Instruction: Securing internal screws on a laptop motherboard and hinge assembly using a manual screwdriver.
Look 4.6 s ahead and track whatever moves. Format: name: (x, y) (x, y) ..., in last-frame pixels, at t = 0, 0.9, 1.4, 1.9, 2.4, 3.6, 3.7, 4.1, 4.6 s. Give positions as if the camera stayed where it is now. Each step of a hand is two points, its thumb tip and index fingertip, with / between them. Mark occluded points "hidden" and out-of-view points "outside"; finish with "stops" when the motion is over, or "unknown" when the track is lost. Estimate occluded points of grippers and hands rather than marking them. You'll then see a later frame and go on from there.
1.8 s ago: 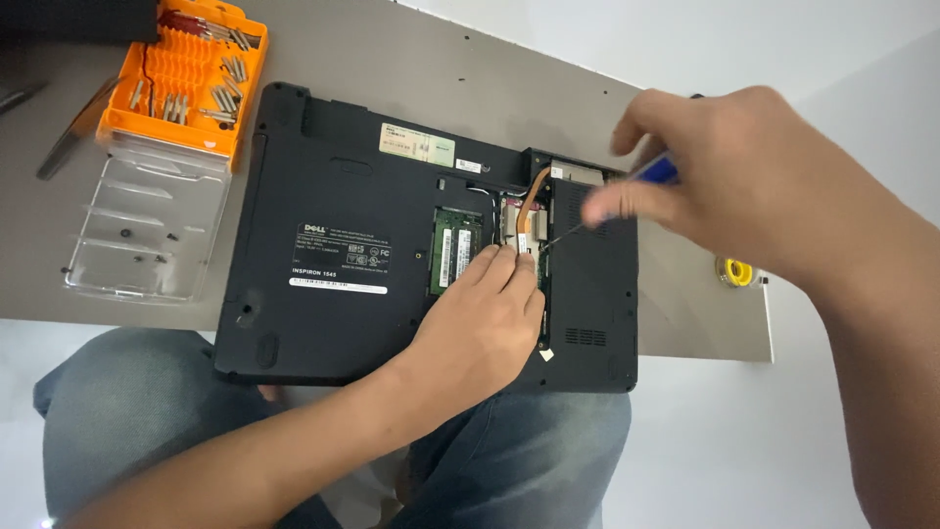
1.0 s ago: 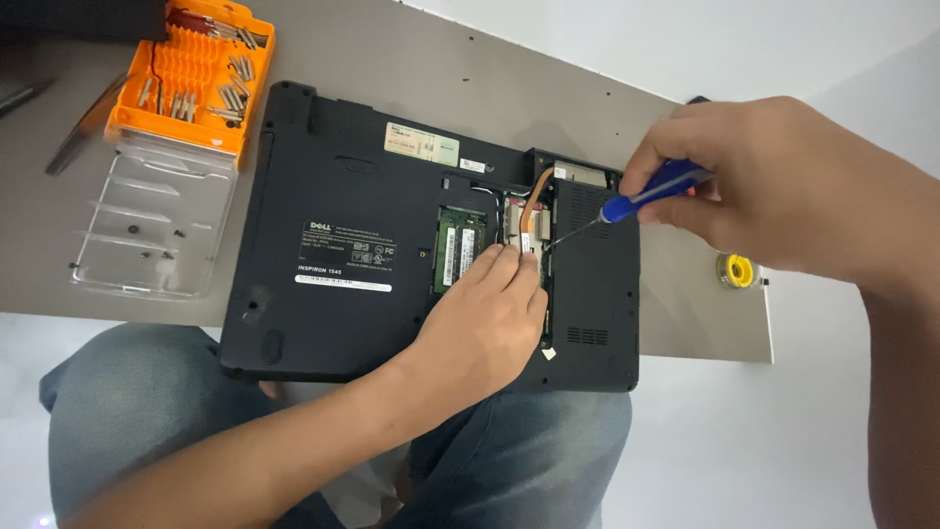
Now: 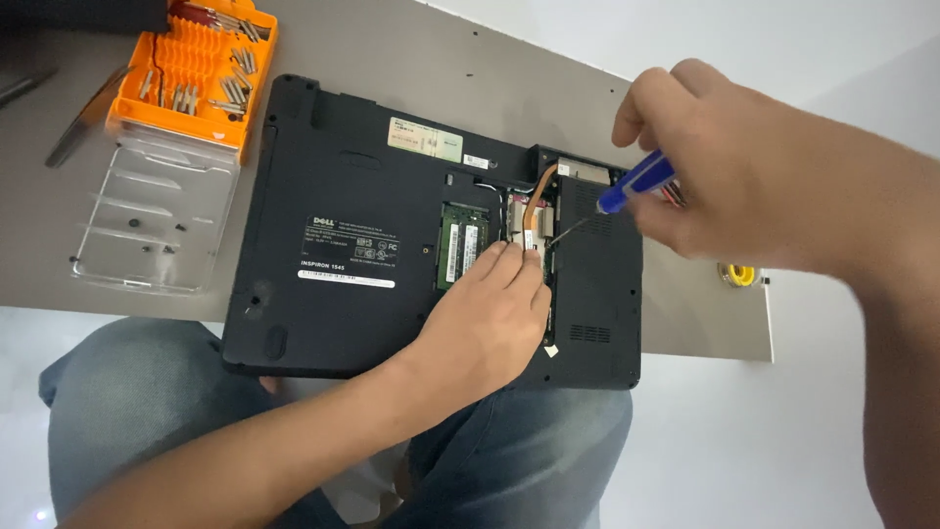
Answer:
blue and grey screwdriver: (632, 185) (643, 191) (629, 211) (630, 202) (618, 202) (631, 205) (633, 203) (638, 200) (631, 204)
right hand: (651, 199)/(635, 146) (659, 207)/(639, 191) (636, 193)/(674, 204) (639, 197)/(641, 190) (645, 206)/(623, 203) (643, 228)/(630, 181) (645, 223)/(630, 193) (651, 217)/(639, 194) (648, 210)/(630, 198)

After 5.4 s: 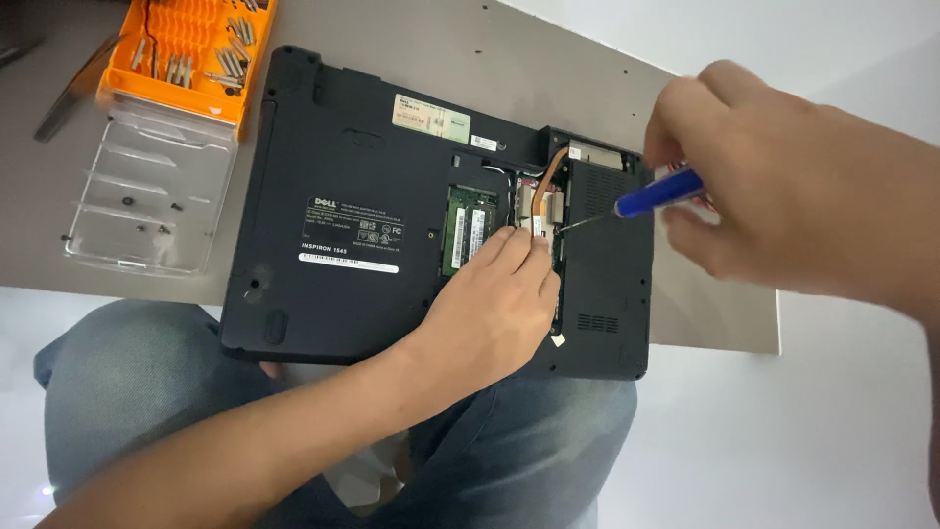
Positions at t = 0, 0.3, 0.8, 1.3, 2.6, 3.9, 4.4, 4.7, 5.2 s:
blue and grey screwdriver: (651, 197) (626, 203) (652, 188) (657, 184) (652, 186) (647, 170) (667, 189) (665, 189) (645, 173)
left hand: (542, 281)/(546, 272) (541, 282)/(545, 273) (540, 278)/(548, 271) (540, 279)/(549, 270) (538, 277)/(545, 269) (536, 282)/(548, 265) (538, 279)/(546, 267) (538, 283)/(549, 262) (543, 296)/(545, 249)
right hand: (686, 216)/(676, 168) (618, 168)/(705, 190) (669, 148)/(734, 188) (675, 140)/(740, 194) (661, 162)/(718, 143) (674, 127)/(709, 111) (696, 165)/(746, 173) (658, 155)/(760, 218) (668, 189)/(686, 146)

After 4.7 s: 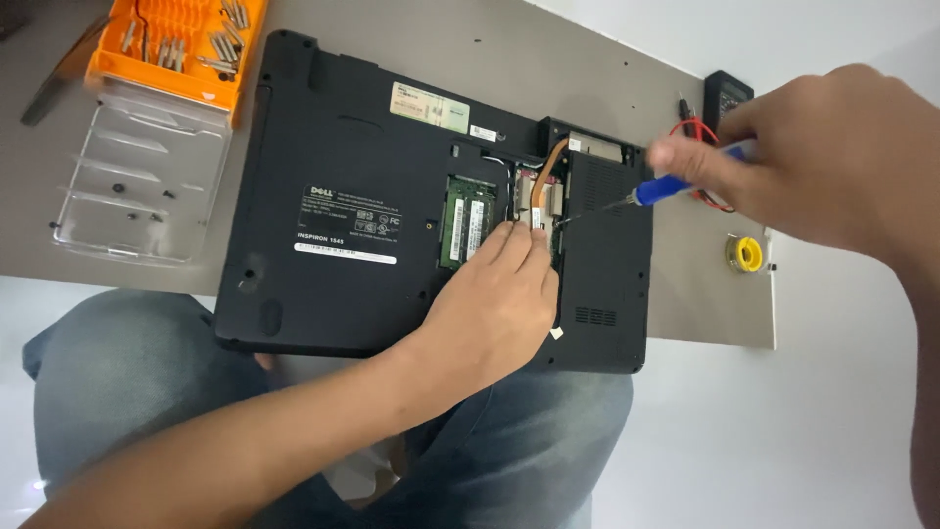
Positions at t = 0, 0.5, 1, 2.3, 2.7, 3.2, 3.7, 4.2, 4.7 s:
blue and grey screwdriver: (665, 185) (647, 169) (628, 173) (595, 161) (601, 172) (605, 172) (600, 173) (606, 173) (613, 196)
right hand: (659, 150)/(759, 214) (670, 184)/(688, 141) (651, 186)/(675, 147) (593, 126)/(686, 139) (622, 168)/(672, 143) (611, 144)/(700, 155) (602, 147)/(703, 166) (635, 189)/(662, 141) (624, 168)/(698, 175)

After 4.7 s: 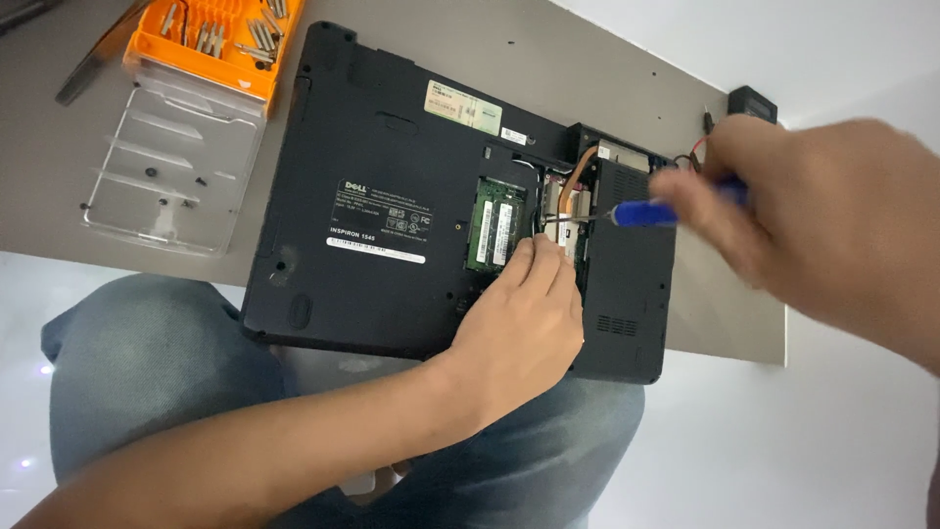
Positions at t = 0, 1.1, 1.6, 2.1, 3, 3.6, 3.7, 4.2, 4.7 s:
blue and grey screwdriver: (649, 213) (838, 184) (768, 203) (738, 224) (732, 251) (722, 262) (721, 260) (714, 259) (726, 269)
left hand: (564, 301)/(565, 265) (579, 300)/(586, 268) (595, 328)/(590, 287) (606, 314)/(595, 284) (587, 356)/(584, 271) (584, 339)/(568, 283) (580, 335)/(568, 285) (570, 333)/(566, 281) (627, 284)/(639, 242)
right hand: (664, 186)/(739, 197) (932, 163)/(933, 142) (879, 191)/(805, 145) (823, 213)/(774, 169) (815, 238)/(755, 213) (806, 246)/(752, 224) (808, 246)/(745, 225) (799, 243)/(732, 228) (761, 268)/(772, 226)

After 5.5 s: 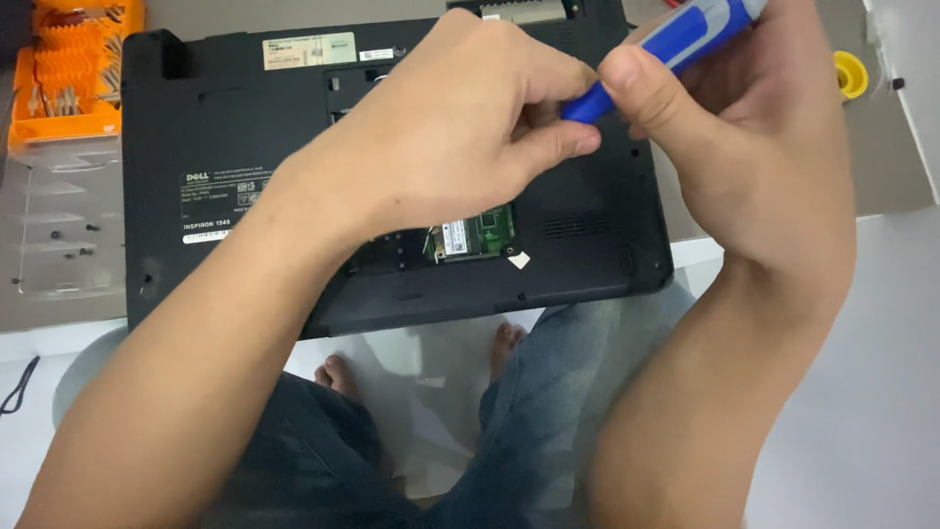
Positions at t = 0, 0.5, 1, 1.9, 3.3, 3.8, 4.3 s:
blue and grey screwdriver: (599, 100) (546, 94) (519, 89) (449, 39) (492, 39) (491, 28) (461, 87)
left hand: (597, 140)/(513, 142) (551, 136)/(525, 151) (523, 137)/(542, 124) (506, 67)/(498, 76) outside (519, 9)/outside outside
right hand: (610, 56)/(673, 15) (572, 45)/(573, 6) outside (497, 180)/(492, 77) (500, 185)/(506, 106) (495, 189)/(518, 118) (493, 193)/(511, 103)

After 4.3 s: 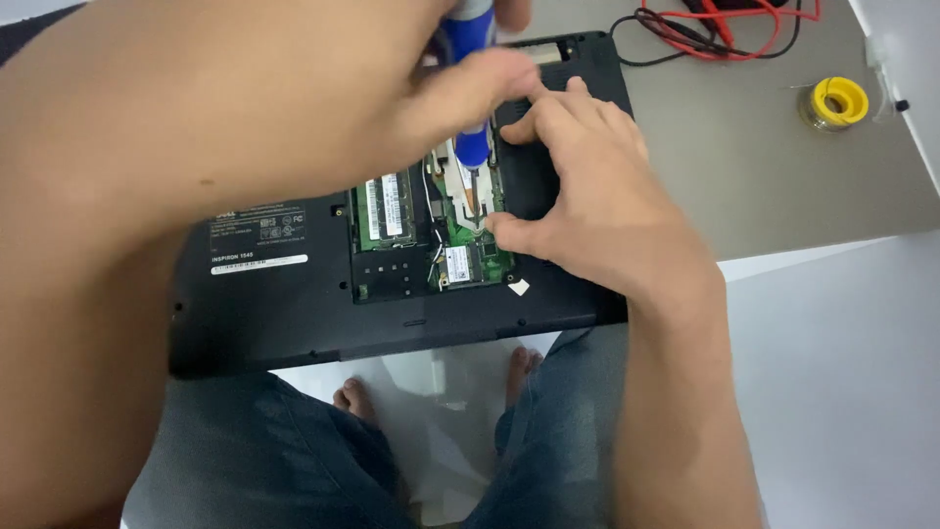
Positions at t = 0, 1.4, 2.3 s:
blue and grey screwdriver: (470, 125) (442, 107) (192, 190)
left hand: (365, 42)/(350, 30) (427, 109)/(464, 63) (216, 87)/(210, 86)
right hand: (493, 228)/(508, 146) (491, 234)/(504, 148) (448, 226)/(483, 140)

